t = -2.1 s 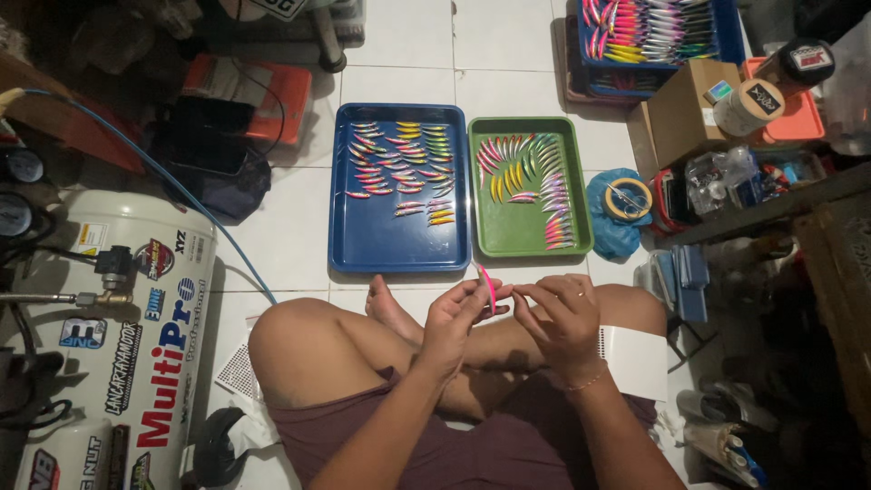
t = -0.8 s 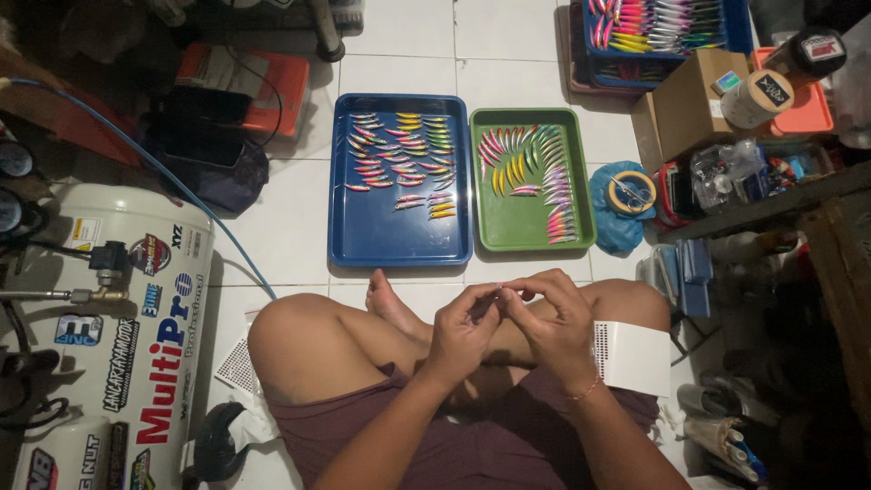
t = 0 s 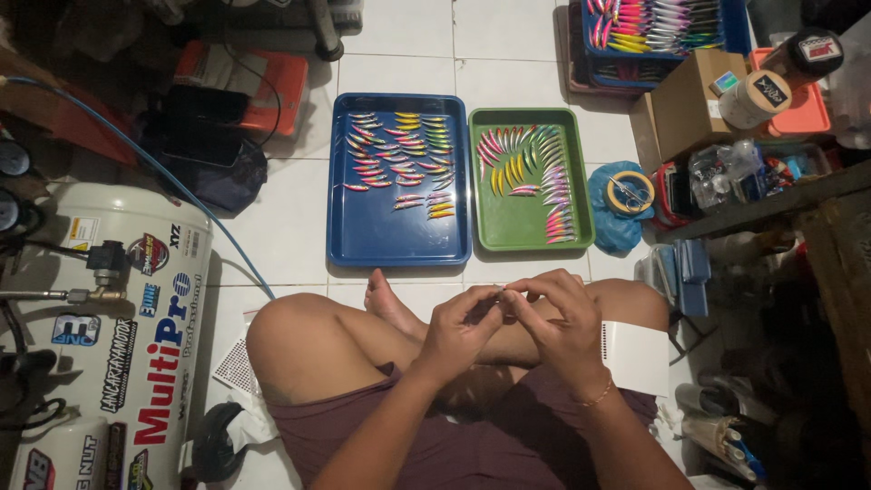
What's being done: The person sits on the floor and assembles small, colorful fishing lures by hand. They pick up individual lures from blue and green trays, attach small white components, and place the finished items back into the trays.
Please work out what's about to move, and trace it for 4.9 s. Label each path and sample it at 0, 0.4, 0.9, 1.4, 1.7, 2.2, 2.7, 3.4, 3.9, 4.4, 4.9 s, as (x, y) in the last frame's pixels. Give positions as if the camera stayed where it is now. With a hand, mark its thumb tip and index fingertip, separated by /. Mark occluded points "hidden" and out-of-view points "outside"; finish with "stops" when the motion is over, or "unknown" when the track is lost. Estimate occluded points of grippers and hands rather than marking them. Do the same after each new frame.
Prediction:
pink fishing lure: (497, 298) (498, 291) (501, 289) (478, 279) (483, 283) (485, 284) (489, 284) (492, 287) (490, 287) (496, 291) (493, 300)
left hand: (505, 307)/(508, 297) (502, 306)/(505, 296) (506, 304)/(508, 295) (483, 279)/(487, 271) (485, 282)/(492, 269) (491, 286)/(489, 270) (502, 299)/(500, 285) (503, 301)/(501, 290) (505, 299)/(497, 282) (497, 297)/(494, 281) (478, 298)/(485, 289)
right hand: (508, 293)/(508, 285) (505, 299)/(504, 287) (518, 297)/(512, 284) (509, 294)/(510, 286) (509, 292)/(509, 286) (513, 286)/(518, 281) (493, 292)/(496, 281) (500, 293)/(501, 286) (510, 290)/(512, 280) (500, 301)/(501, 287) (498, 311)/(498, 298)

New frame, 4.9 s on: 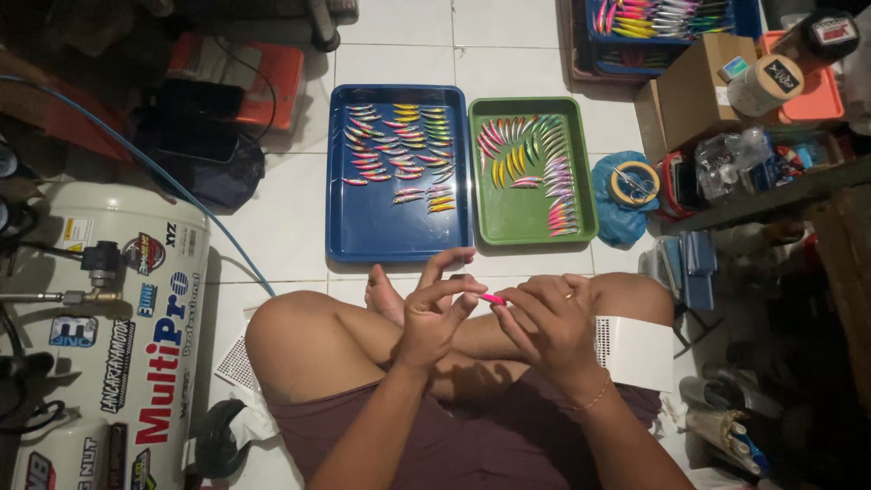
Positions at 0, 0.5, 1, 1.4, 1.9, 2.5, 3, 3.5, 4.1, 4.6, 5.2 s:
pink fishing lure: (491, 298) (493, 298) (504, 291) (511, 290) (421, 128) (402, 207) stops
pink fishing lure: (525, 185) (525, 185) (525, 185) (525, 185) (525, 185) (525, 185) (518, 184) (502, 215) (465, 285) (487, 308) (489, 312)
left hand: (476, 296)/(483, 286) (470, 295)/(465, 284) (477, 293)/(452, 278) (477, 285)/(485, 283) (402, 143)/(399, 144) (391, 214)/(389, 213) (392, 212)/(388, 215) (465, 193)/(450, 209) (467, 293)/(472, 276) (485, 307)/(488, 289) (487, 311)/(488, 295)
right hand: (497, 308)/(496, 295) (496, 310)/(500, 301) (514, 295)/(514, 289) (520, 298)/(521, 294) (573, 130)/(578, 150) (524, 185)/(527, 186) (519, 191)/(519, 191) (516, 170)/(521, 167) (531, 303)/(542, 275) (514, 315)/(533, 287) (504, 310)/(516, 301)

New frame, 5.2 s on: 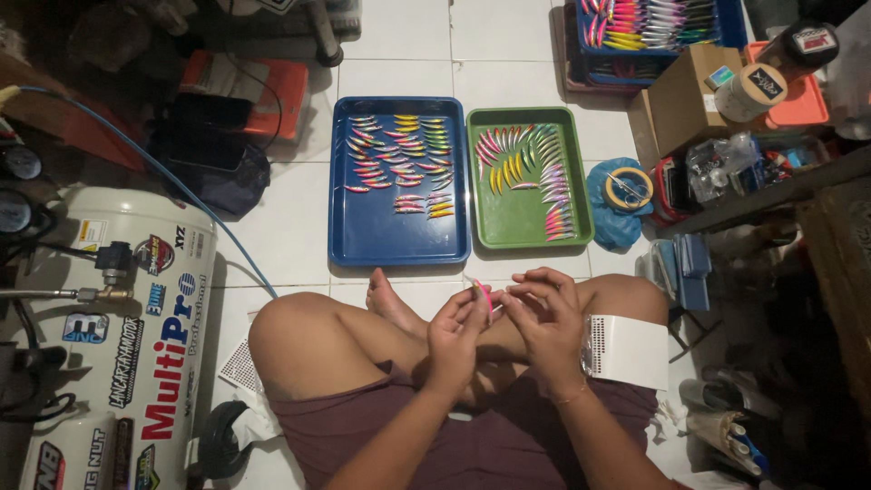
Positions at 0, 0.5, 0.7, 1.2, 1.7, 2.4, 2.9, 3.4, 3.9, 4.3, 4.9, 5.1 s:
pink fishing lure: (486, 299) (488, 291) (488, 291) (487, 293) (489, 294) (490, 294) (473, 286) (481, 292) (484, 294) stops
right hand: (500, 298)/(512, 289) (507, 294)/(513, 286) (497, 293)/(501, 287) (491, 293)/(497, 285) (495, 294)/(495, 291) (503, 297)/(499, 286) (505, 299)/(512, 288) (507, 297)/(508, 290) (512, 289)/(511, 286) (505, 293)/(506, 287) (491, 300)/(493, 291) (494, 300)/(496, 289)

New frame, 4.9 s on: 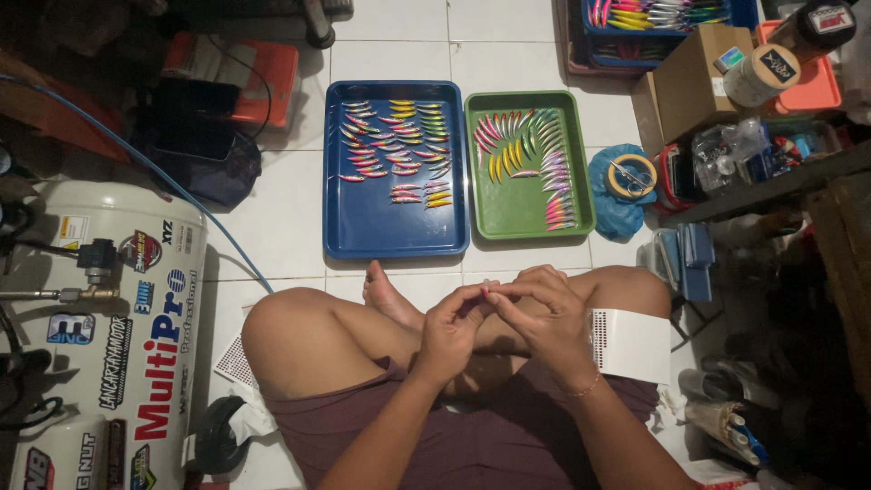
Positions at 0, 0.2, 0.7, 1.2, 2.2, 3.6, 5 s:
pink fishing lure: (486, 289) (487, 289) (490, 295) (497, 301) (503, 303) (493, 276) (409, 204)
left hand: (492, 303)/(495, 291) (489, 301)/(494, 293) (495, 307)/(500, 291) (505, 318)/(513, 299) (502, 319)/(515, 306) (474, 285)/(468, 279) (398, 211)/(387, 216)
right hand: (490, 297)/(492, 288) (493, 297)/(495, 286) (505, 296)/(507, 286) (509, 280)/(501, 278) (513, 277)/(508, 293) (505, 287)/(502, 271) (669, 278)/(669, 271)

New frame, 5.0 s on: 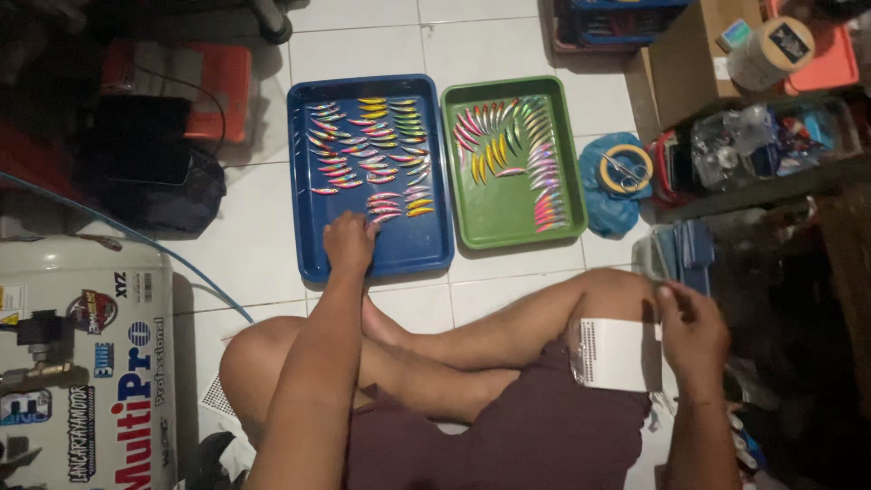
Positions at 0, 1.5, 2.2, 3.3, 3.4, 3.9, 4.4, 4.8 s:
white sheet of lure eye stickers: (619, 355) (489, 310) (495, 300) (496, 307) (501, 299) (486, 304) (504, 302) (504, 305)
left hand: (375, 225)/(364, 230) (496, 330)/(493, 322) (494, 330)/(497, 329) (503, 335)/(506, 334) (499, 332)/(498, 326) (495, 327)/(496, 324) (502, 338)/(508, 344) (503, 342)/(512, 347)
right hand: (665, 293)/(665, 284) (503, 345)/(504, 335) (521, 329)/(524, 323) (511, 341)/(515, 320) (517, 334)/(528, 305) (510, 339)/(537, 298) (510, 344)/(520, 309) (516, 344)/(522, 311)

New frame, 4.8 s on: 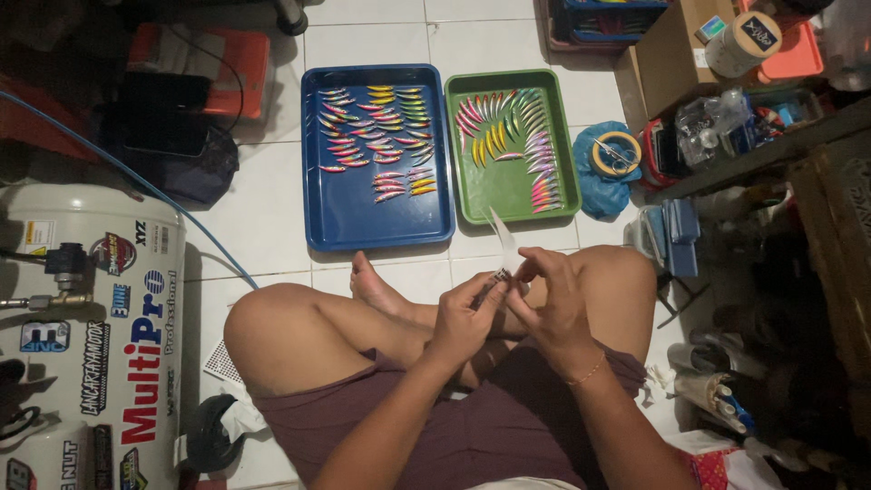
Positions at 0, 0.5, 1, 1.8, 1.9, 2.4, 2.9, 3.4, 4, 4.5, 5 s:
pink fishing lure: (510, 157) (510, 157) (510, 157) (510, 157) (510, 157) (510, 157) (510, 157) (510, 157) (502, 165) (464, 227) (478, 281)
white sheet of lure eye stickers: (505, 253) (504, 270) (499, 258) (542, 295) (571, 297) (606, 358) stops
left hand: (505, 279)/(513, 284) (502, 282)/(494, 275) (503, 283)/(507, 284) (532, 284)/(527, 285) (559, 298)/(553, 293) (578, 349)/(581, 341) (523, 309)/(514, 290) (410, 202)/(408, 201) (426, 193)/(424, 193) (472, 240)/(476, 236) (485, 278)/(487, 268)
right hand: (516, 285)/(522, 246) (516, 279)/(549, 236) (513, 283)/(529, 242) (563, 269)/(595, 235) (590, 275)/(620, 231) (639, 264)/(660, 230) (627, 177)/(620, 182) (514, 153)/(521, 162) (499, 167)/(521, 177) (471, 246)/(478, 243) (496, 280)/(498, 270)

